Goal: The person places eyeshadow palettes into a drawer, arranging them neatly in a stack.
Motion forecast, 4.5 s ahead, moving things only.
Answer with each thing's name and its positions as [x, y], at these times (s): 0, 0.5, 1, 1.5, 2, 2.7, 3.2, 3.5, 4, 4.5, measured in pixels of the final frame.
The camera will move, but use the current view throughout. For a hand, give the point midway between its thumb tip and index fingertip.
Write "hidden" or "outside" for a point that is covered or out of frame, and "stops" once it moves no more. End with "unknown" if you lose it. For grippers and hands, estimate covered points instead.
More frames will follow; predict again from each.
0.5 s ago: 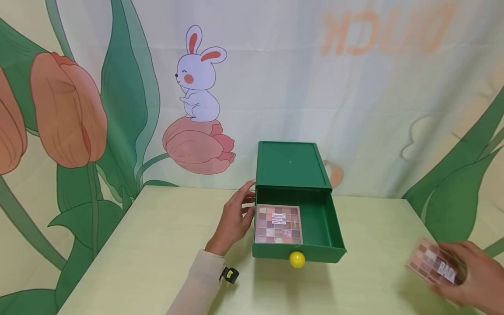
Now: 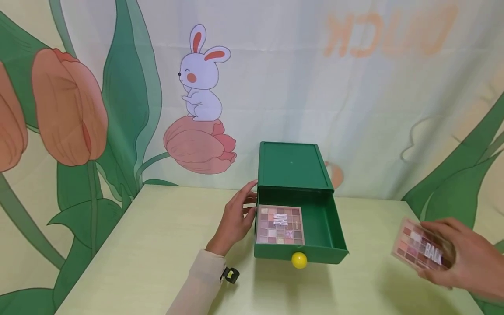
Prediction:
eyeshadow palette marked BACK: [422, 248] [403, 233] [376, 219] [344, 212] [318, 209] [286, 217] [280, 220] stops
right hand: [404, 239] [386, 226] [359, 215] [331, 208] [307, 206] [280, 214] [274, 216] stops

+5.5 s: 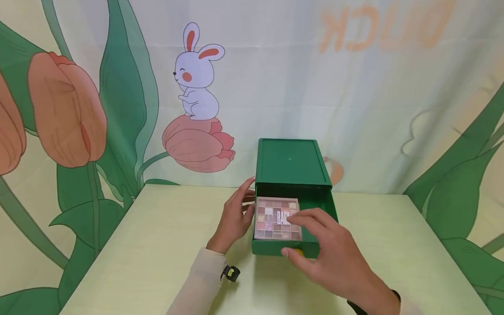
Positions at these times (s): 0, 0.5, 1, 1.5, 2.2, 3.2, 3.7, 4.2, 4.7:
eyeshadow palette marked BACK: [278, 219] [278, 219] [278, 219] [278, 219] [279, 214] [277, 192] [277, 187] hidden hidden
green drawer with yellow knob: [298, 229] [298, 229] [300, 225] [300, 226] [301, 223] [300, 206] [297, 199] [296, 194] [298, 195]
right hand: [283, 230] [295, 246] [292, 249] [292, 249] [292, 243] [291, 215] [290, 204] [289, 196] [289, 195]

